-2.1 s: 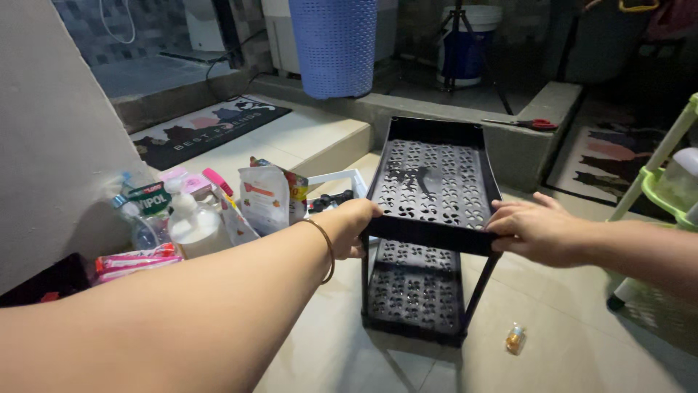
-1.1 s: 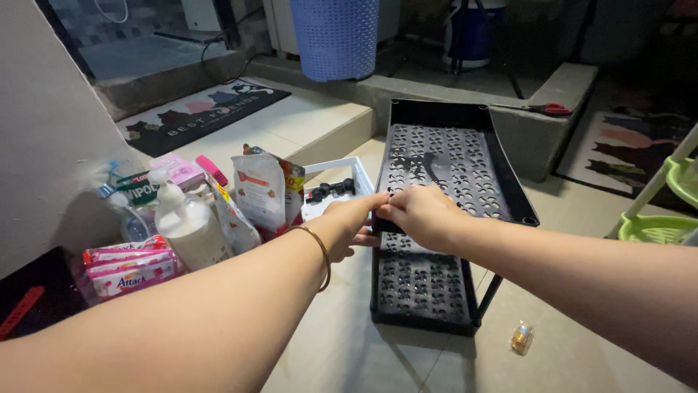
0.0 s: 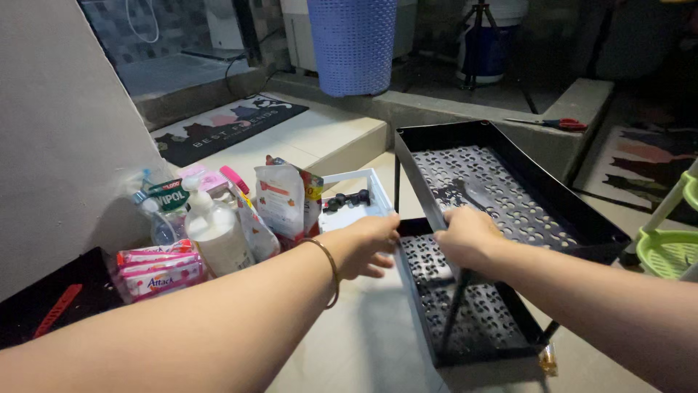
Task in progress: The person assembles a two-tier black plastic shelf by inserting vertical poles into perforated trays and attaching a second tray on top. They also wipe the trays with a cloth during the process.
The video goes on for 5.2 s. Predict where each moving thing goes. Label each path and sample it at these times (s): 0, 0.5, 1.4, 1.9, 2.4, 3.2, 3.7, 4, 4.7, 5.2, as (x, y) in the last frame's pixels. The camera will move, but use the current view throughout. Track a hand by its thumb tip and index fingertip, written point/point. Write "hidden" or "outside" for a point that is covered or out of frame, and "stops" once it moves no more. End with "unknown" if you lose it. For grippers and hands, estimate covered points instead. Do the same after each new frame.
black two-tier plastic shelf: (489, 235) (481, 266) (434, 239) (393, 231) (368, 230) (373, 220) (367, 234) (371, 230) (371, 233) (365, 226)
left hand: (398, 217)/(400, 237) (379, 207)/(370, 221) (345, 177)/(322, 200) (303, 206)/(276, 225) (253, 228)/(273, 238) (269, 217)/(272, 235) (267, 201)/(273, 220) (262, 195)/(268, 213) (260, 201)/(267, 216) outside
right hand: (438, 236)/(438, 233) (480, 301)/(477, 294) (502, 259)/(492, 248) (471, 229)/(460, 216) (349, 239)/(343, 212) (270, 231)/(287, 231) (470, 163)/(490, 166) (496, 179)/(498, 201) (490, 183)/(489, 194) (489, 180)/(498, 151)

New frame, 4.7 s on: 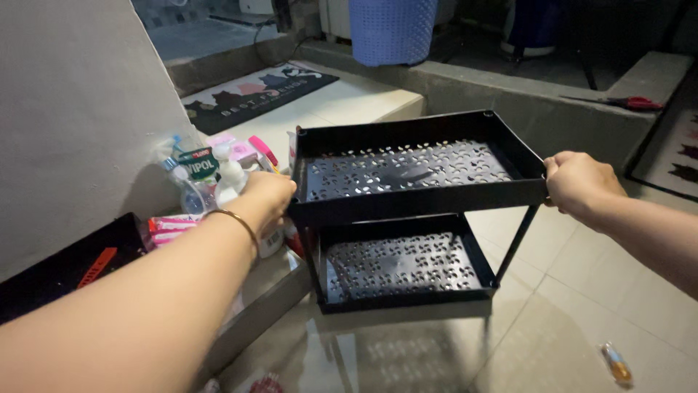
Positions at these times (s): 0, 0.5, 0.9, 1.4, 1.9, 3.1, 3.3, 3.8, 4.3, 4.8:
black two-tier plastic shelf: (412, 207) (405, 200) (385, 205) (385, 205) (403, 206) (431, 206) (421, 209) (436, 210) (440, 198) (444, 200)
red and white checkered cloth: (265, 384) (255, 383) (204, 384) (341, 90) (418, 153) (432, 150) (464, 135) (363, 118) (345, 124) (345, 140)
left hand: (294, 167)/(300, 183) (246, 387)/(249, 388) outside (257, 82)/(270, 80) (299, 158)/(306, 174) (308, 188)/(310, 200) (310, 186)/(315, 197) (313, 189)/(317, 203) (312, 180)/(320, 196) (313, 178)/(325, 194)
right hand: (550, 161)/(544, 174) (549, 158)/(565, 126) (420, 187)/(419, 156) (350, 93)/(358, 30) (426, 191)/(408, 177) (435, 200)/(425, 196) (443, 166)/(453, 166) (373, 171)/(365, 162) (348, 195)/(327, 188) (335, 208)/(331, 208)

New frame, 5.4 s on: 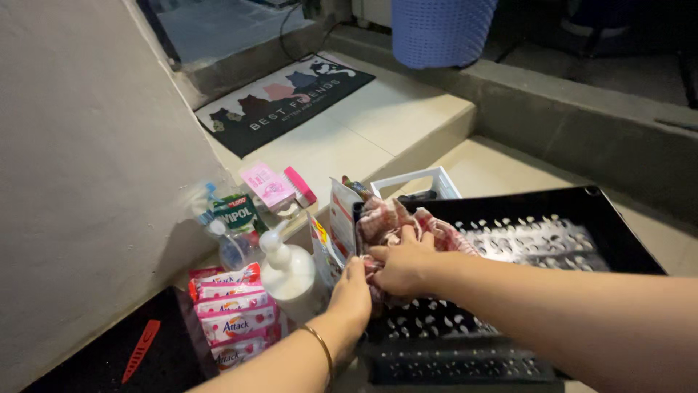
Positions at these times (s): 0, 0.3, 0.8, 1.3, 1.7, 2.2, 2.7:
black two-tier plastic shelf: (496, 284) (503, 290) (497, 293) (482, 286) (466, 298) (488, 295) (481, 291)
red and white checkered cloth: (401, 235) (412, 274) (409, 229) (548, 233) (550, 280) (436, 284) (394, 240)
left hand: (353, 262)/(370, 273) (353, 259)/(372, 270) (355, 259)/(366, 270) (344, 242)/(348, 252) (335, 245)/(335, 258) (347, 247)/(368, 271) (345, 254)/(361, 274)
right hand: (369, 274)/(369, 255) (381, 322)/(372, 311) (404, 267)/(396, 248) (524, 260)/(530, 235) (581, 318)/(557, 296) (444, 320)/(442, 330) (367, 270)/(364, 257)

